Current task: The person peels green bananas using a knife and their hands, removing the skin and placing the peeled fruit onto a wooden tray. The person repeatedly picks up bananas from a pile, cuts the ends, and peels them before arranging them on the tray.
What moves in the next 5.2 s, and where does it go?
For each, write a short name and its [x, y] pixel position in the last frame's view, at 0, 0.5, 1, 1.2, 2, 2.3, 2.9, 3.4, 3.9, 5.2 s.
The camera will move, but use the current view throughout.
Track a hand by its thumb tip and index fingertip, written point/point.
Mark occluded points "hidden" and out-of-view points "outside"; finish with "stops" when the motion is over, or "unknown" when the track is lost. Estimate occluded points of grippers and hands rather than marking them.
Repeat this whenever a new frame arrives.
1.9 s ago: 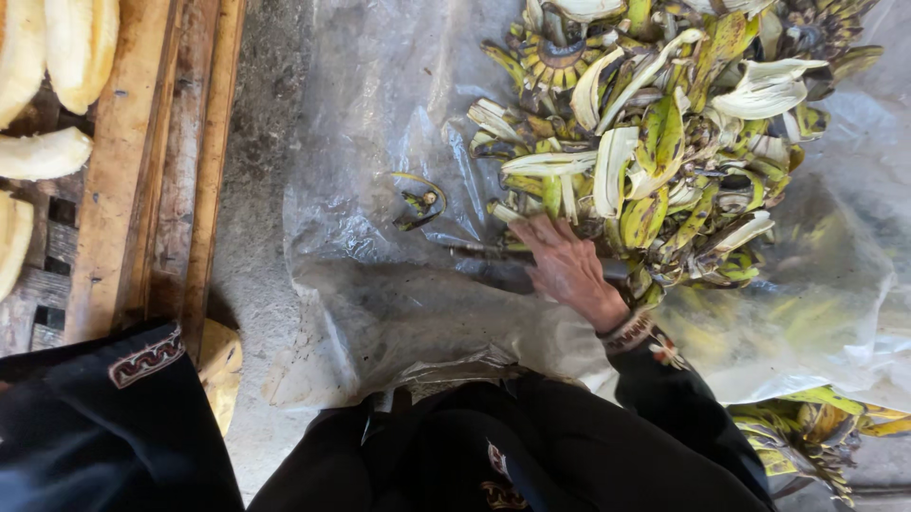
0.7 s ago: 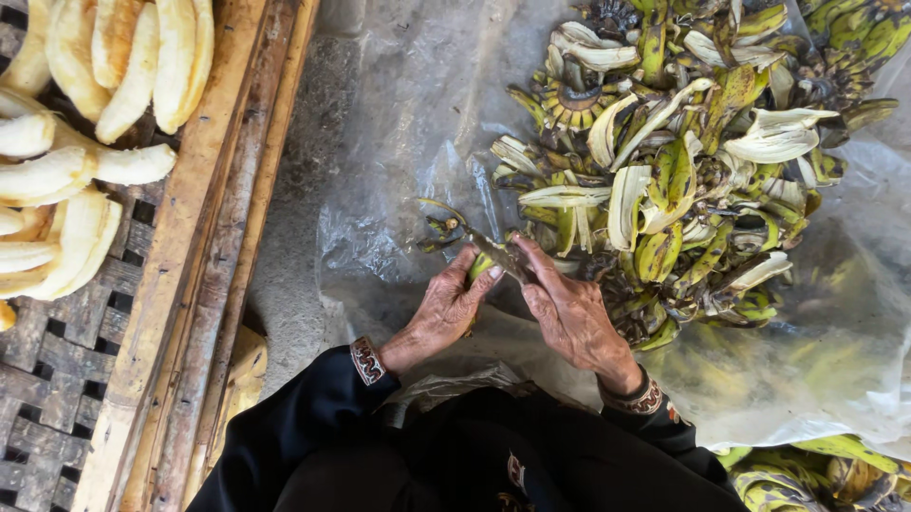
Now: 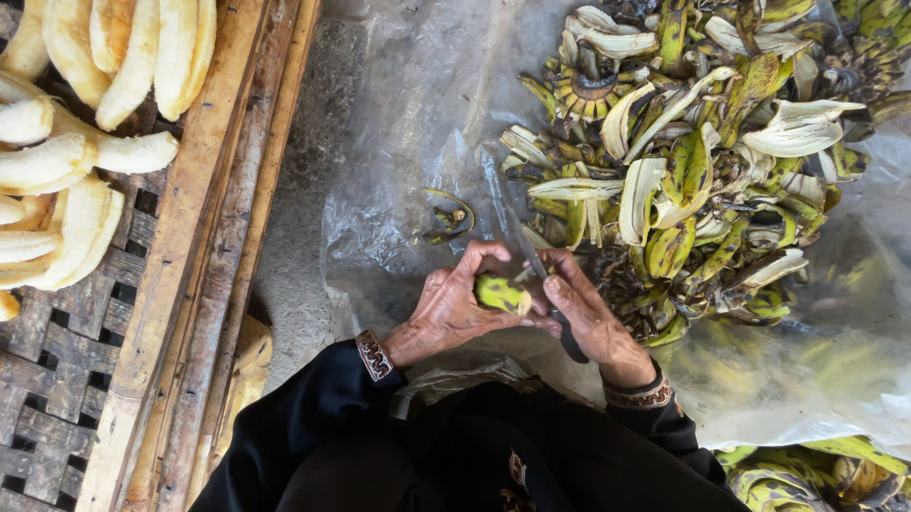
dark-handled knife: [541, 277] [626, 265] [516, 249] [541, 247] [615, 225] [618, 204] [483, 278] [476, 273] [454, 261] [546, 224]
yellow-green banana: [501, 294] [413, 204] [490, 241] [492, 247] [503, 270] [465, 261] [428, 216] [442, 232] [461, 255] [458, 285]
left hand: [521, 316]/[501, 260] [384, 193]/[405, 184] [483, 243]/[488, 216] [487, 248]/[496, 223] [512, 277]/[506, 228] [474, 235]/[474, 193] [361, 167]/[393, 148] [378, 179]/[422, 174] [409, 194]/[448, 209] [472, 261]/[484, 204]
right hand: [552, 280]/[532, 265] [653, 255]/[629, 256] [508, 271]/[511, 244] [522, 259]/[518, 253] [553, 241]/[553, 240] [609, 212]/[619, 185] [509, 308]/[495, 273] [502, 298]/[495, 270] [495, 288]/[495, 264] [536, 244]/[555, 221]

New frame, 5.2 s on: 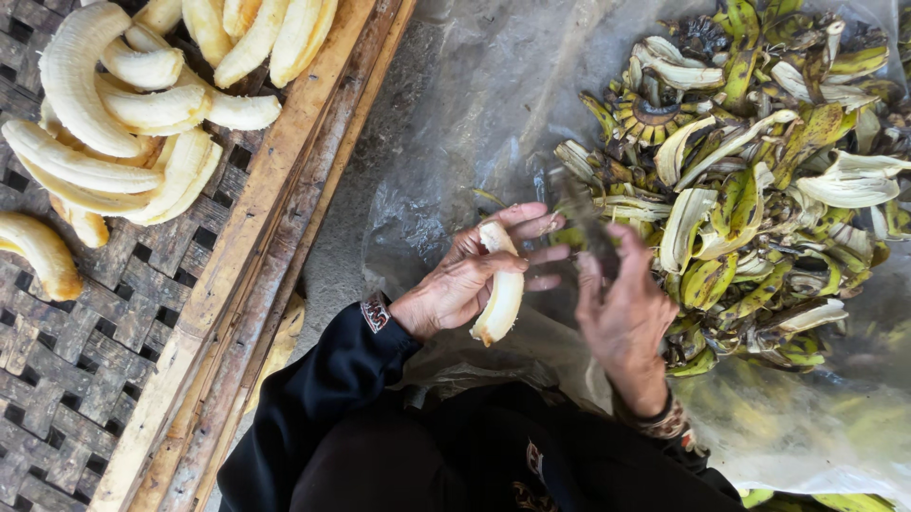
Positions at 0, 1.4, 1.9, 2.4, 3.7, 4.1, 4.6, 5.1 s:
dark-handled knife: [595, 238] [604, 286] [708, 209] hidden outside [626, 206] hidden hidden
bunch of green bananas: outside outside outside outside outside [528, 205] [472, 248] [472, 248]
dark banana crown stalk: hidden hidden hidden hidden hidden hidden outside [841, 189]
right hand: [582, 256]/[604, 235] [610, 302]/[616, 285] [696, 209]/[721, 198] [802, 273]/[803, 252] outside [609, 218]/[615, 197] outside [848, 160]/[854, 171]

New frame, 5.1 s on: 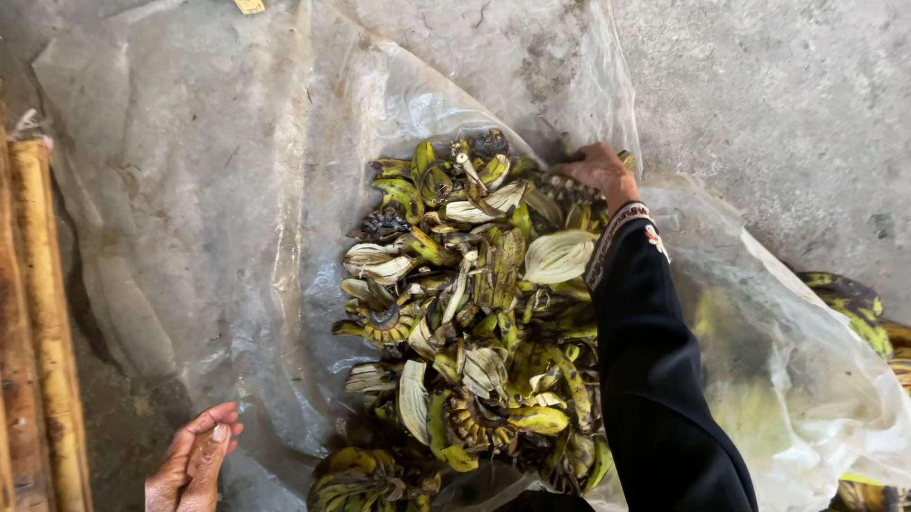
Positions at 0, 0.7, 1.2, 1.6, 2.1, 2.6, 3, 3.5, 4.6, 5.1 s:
dark-handled knife: hidden [537, 227] [624, 180] [579, 267] [493, 476] [480, 493] outside outside [553, 450] [470, 469]
slim dark-blotched banana: hidden hidden [648, 173] [580, 270] [454, 449] [359, 509] outside outside [337, 510] [419, 504]
left hand: [219, 433]/[224, 413] [272, 449]/[274, 421] [277, 449]/[282, 420] [332, 471]/[336, 435] [471, 472]/[450, 442] outside/[333, 485] outside/[401, 463] outside/[419, 492] [303, 505]/[321, 477] [423, 511]/[411, 478]
right hand: [547, 173]/[563, 166] [543, 226]/[529, 200] [611, 194]/[633, 178] [575, 281]/[582, 260] [464, 495]/[466, 458] [481, 506]/[449, 442] outside/[426, 499] outside [554, 455]/[537, 430] [449, 502]/[443, 494]

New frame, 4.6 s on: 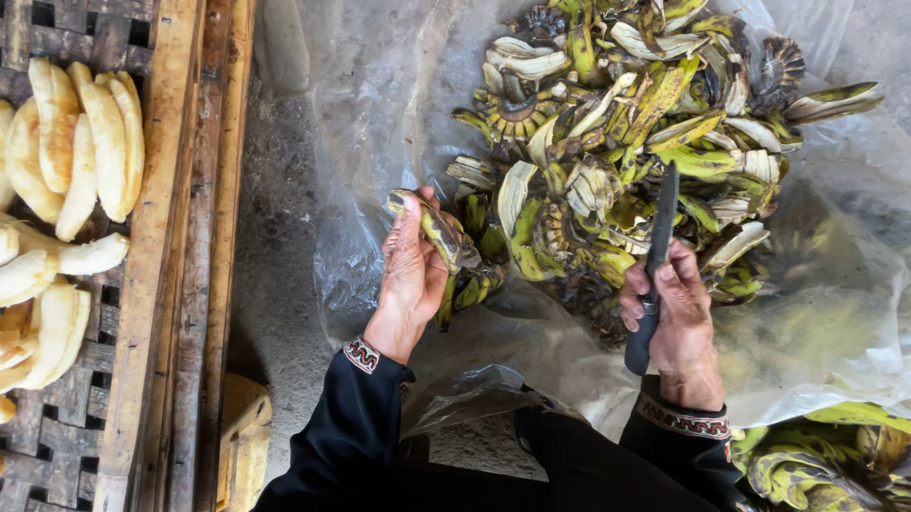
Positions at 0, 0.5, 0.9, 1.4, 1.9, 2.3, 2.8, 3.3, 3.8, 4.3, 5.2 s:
dark-handled knife: [655, 267] [561, 255] [551, 279] [517, 258] [534, 253] [547, 283] [560, 276] [520, 275] [602, 250] [603, 250] [506, 295]
slim dark-blotched banana: [434, 228] [502, 261] [472, 234] [479, 254] [501, 267] [503, 291] [472, 246] [497, 261] [514, 263] [505, 275] [462, 243]
left hand: [412, 205]/[429, 196] [506, 265]/[501, 239] [450, 227]/[447, 229] [466, 246]/[471, 250] [506, 270]/[493, 248] [531, 299]/[503, 275] [474, 243]/[476, 228] [501, 262]/[502, 251] [524, 278]/[517, 248] [515, 270]/[512, 228] [417, 210]/[441, 198]
right hand: [657, 270]/[646, 247] [529, 272]/[523, 265] [552, 288]/[537, 238] [527, 288]/[542, 233] [543, 283]/[545, 253] [558, 279]/[544, 273] [531, 288]/[530, 256] [524, 283]/[530, 271] [566, 265]/[560, 267] [570, 263]/[567, 277] [527, 319]/[518, 288]

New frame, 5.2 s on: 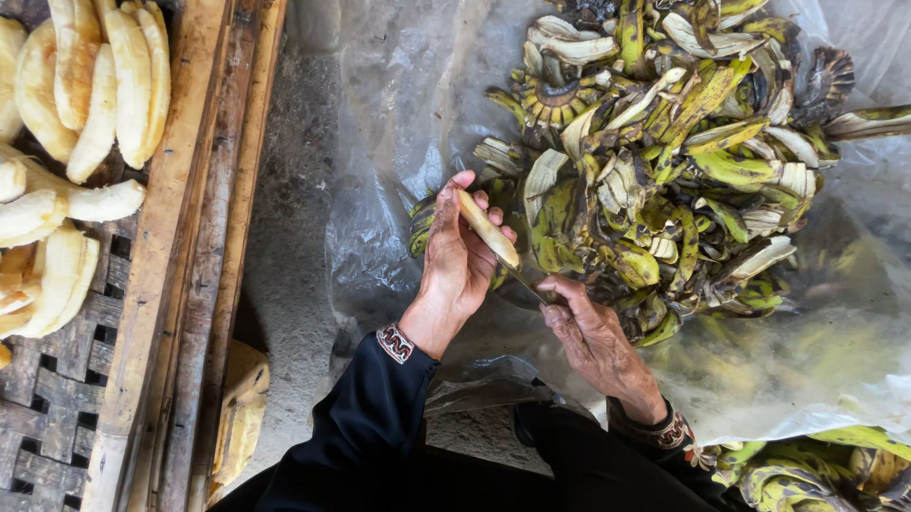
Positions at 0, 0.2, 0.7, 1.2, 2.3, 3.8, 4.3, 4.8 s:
dark-handled knife: [530, 286] [522, 285] [505, 267] [499, 244] hidden [474, 193] [484, 199] [532, 207]
slim dark-blotched banana: [487, 228] [488, 231] [510, 249] [518, 266] outside stops
bunch of green bananas: [430, 228] [430, 228] [430, 228] [430, 228] [430, 228] [459, 254] [462, 255] [447, 232]
short green banana: hidden hidden hidden hidden hidden [453, 236] [461, 255] [390, 199]
left hand: [446, 188]/[471, 178] [446, 190]/[471, 181] [478, 202]/[502, 207] [471, 214]/[513, 230] outside [443, 237]/[463, 216] [468, 283]/[473, 252] [410, 194]/[419, 186]
right hand: [548, 313]/[543, 280] [546, 310]/[539, 281] [539, 294]/[543, 273] [545, 279]/[546, 248] [510, 225]/[515, 206] [491, 237]/[496, 226] [492, 247]/[492, 234] [496, 227]/[508, 196]

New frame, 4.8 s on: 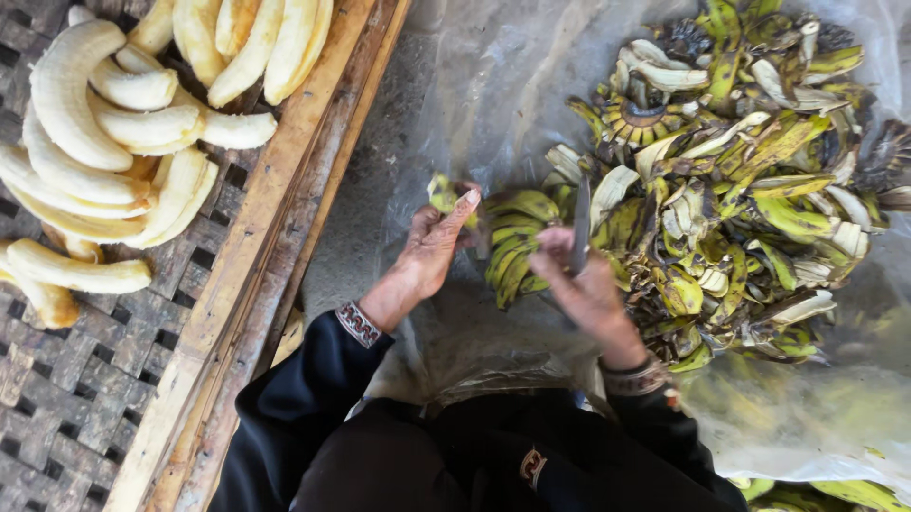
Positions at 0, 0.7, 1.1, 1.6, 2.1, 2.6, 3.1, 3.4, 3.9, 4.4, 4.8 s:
dark-handled knife: [581, 235] [552, 240] [554, 230] [560, 269] [575, 245] [581, 247] [576, 254] [565, 267] [598, 294] [618, 296] [606, 301]
short green banana: [453, 202] [485, 257] [510, 260] [505, 281] [506, 245] [509, 257] [516, 247] [528, 247] [580, 256] [577, 270] [570, 278]
left hand: [474, 201]/[480, 197] [501, 250]/[501, 219] [520, 283]/[515, 240] [525, 296]/[511, 263] [511, 253]/[521, 226] [527, 267]/[530, 236] [522, 276]/[517, 219] [524, 260]/[518, 239] [565, 279]/[565, 256] [574, 295]/[576, 260] [579, 298]/[579, 267]
right hand: [544, 246]/[560, 221] [563, 269]/[564, 215] [566, 263]/[564, 238] [575, 257]/[558, 264] [541, 270]/[538, 250] [537, 263]/[536, 253] [553, 270]/[546, 240] [579, 296]/[573, 271] [603, 315]/[602, 294] [624, 293]/[617, 263] [574, 300]/[596, 263]

